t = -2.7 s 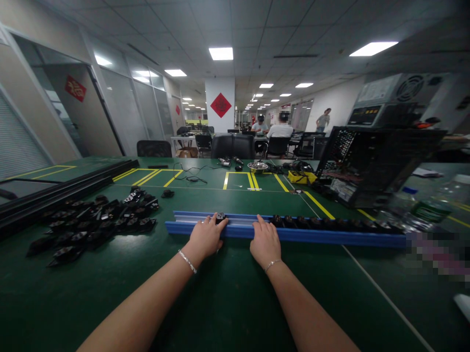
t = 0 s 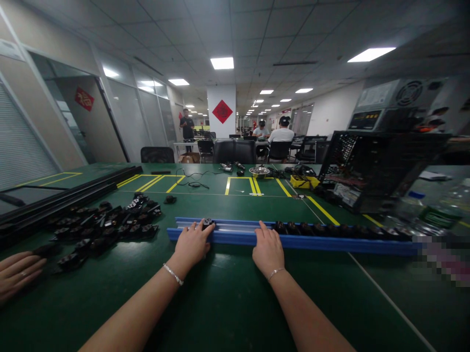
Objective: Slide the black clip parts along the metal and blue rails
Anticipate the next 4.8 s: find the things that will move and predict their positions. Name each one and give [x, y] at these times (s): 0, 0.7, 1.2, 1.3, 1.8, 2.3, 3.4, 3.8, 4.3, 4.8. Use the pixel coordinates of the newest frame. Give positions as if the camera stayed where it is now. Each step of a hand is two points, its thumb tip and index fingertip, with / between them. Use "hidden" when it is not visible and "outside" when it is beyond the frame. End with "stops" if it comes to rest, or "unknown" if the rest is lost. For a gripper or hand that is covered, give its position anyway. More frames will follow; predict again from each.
black clip part: [208, 224] [201, 223] [196, 223] [195, 223] [189, 223] [185, 222] [176, 222] [171, 222] [166, 222] [150, 230]
left hand: [207, 243]/[214, 224] [201, 242]/[208, 225] [197, 242]/[203, 224] [196, 242]/[202, 224] [190, 241]/[196, 224] [186, 240]/[192, 224] [177, 238]/[182, 224] [173, 237]/[177, 223] [169, 236]/[173, 223] [154, 239]/[154, 228]

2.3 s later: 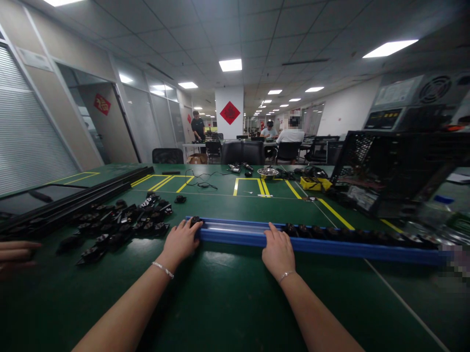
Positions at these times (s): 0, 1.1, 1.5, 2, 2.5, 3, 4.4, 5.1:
black clip part: [195, 221] [187, 221] [182, 221] [178, 221] [162, 228] [157, 227] [166, 226] [166, 226]
left hand: [196, 239]/[201, 223] [187, 237]/[193, 223] [183, 236]/[188, 222] [180, 234]/[184, 222] [165, 236]/[166, 226] [158, 233]/[163, 223] unknown
right hand: [271, 245]/[264, 235] [270, 245]/[264, 234] [270, 245]/[264, 235] [271, 245]/[264, 234] [270, 245]/[264, 235] [271, 245]/[264, 235] [280, 234]/[284, 222] [274, 233]/[278, 223]

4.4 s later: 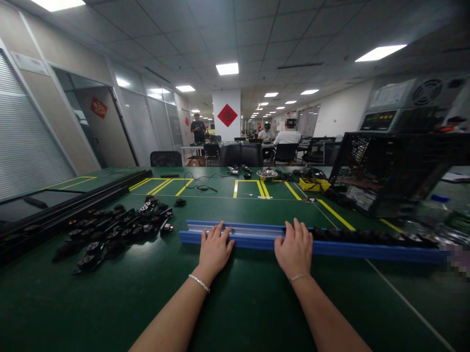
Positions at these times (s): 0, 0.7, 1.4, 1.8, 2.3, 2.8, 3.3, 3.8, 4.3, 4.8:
black clip part: [289, 231] [283, 230] [277, 231] [273, 231] [268, 231] [264, 230] [260, 230] stops
right hand: [282, 236]/[286, 224] [276, 236]/[279, 225] [274, 236]/[278, 225] [272, 238]/[273, 225] [269, 239]/[269, 225] [269, 245]/[265, 225] [267, 249]/[260, 226] stops

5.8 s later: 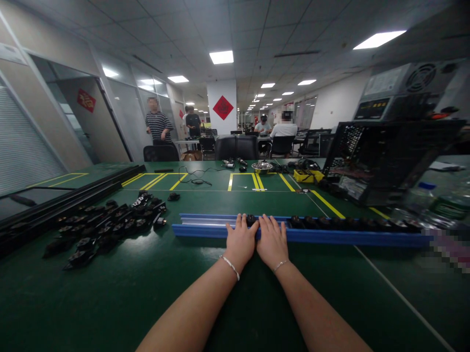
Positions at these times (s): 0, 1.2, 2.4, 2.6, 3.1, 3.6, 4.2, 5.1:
black clip part: [251, 220] [235, 220] [223, 220] [219, 220] [215, 220] [205, 219] [197, 219] [186, 218]
left hand: [254, 233]/[259, 221] [238, 238]/[243, 222] [226, 237]/[230, 221] [223, 236]/[227, 220] [216, 236]/[221, 221] [208, 235]/[213, 220] [199, 235]/[205, 220] [186, 236]/[193, 220]

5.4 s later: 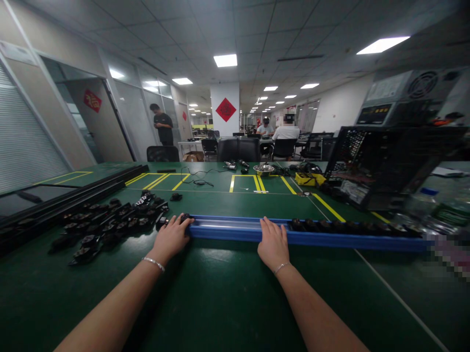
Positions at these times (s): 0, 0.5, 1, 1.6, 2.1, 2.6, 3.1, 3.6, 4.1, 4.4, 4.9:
black clip part: [185, 218] [181, 218] [176, 218] [169, 220] [148, 232] stops
black clip part: [297, 224] [297, 224] [297, 224] [297, 224] [297, 224] [297, 224] [297, 224] [297, 224] [294, 225] [294, 224] [283, 223]
left hand: [186, 235]/[192, 220] [183, 235]/[189, 220] [177, 235]/[183, 220] [175, 232]/[179, 219] [155, 233]/[154, 223] [159, 233]/[155, 225] [227, 229]/[223, 218] [228, 230]/[223, 225] stops
right hand: [266, 239]/[261, 221] [266, 239]/[261, 221] [266, 239]/[261, 221] [266, 239]/[261, 221] [266, 238]/[260, 226] [265, 239]/[260, 226] [266, 238]/[260, 223] [284, 234]/[285, 217] [283, 235]/[284, 219] [283, 234]/[285, 217] [278, 235]/[276, 217]

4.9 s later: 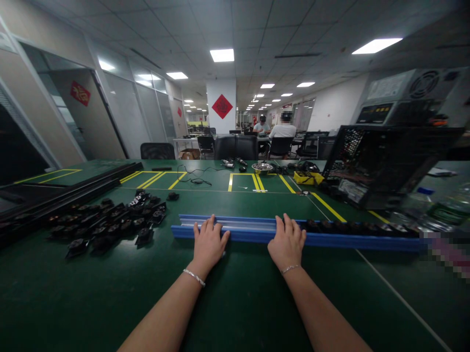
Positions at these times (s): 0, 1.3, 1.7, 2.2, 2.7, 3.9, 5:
black clip part: [284, 224] [272, 224] [271, 223] [267, 224] [261, 223] [244, 223] [238, 222]
left hand: [228, 232]/[222, 227] [228, 232]/[225, 224] [228, 232]/[224, 224] [228, 231]/[224, 224] [228, 232]/[225, 224] [245, 250]/[250, 225] [241, 244]/[247, 223]
right hand: [280, 236]/[277, 218] [278, 236]/[276, 218] [277, 236]/[274, 219] [273, 237]/[270, 220] [268, 240]/[264, 220] [258, 246]/[251, 222] [265, 241]/[261, 222]

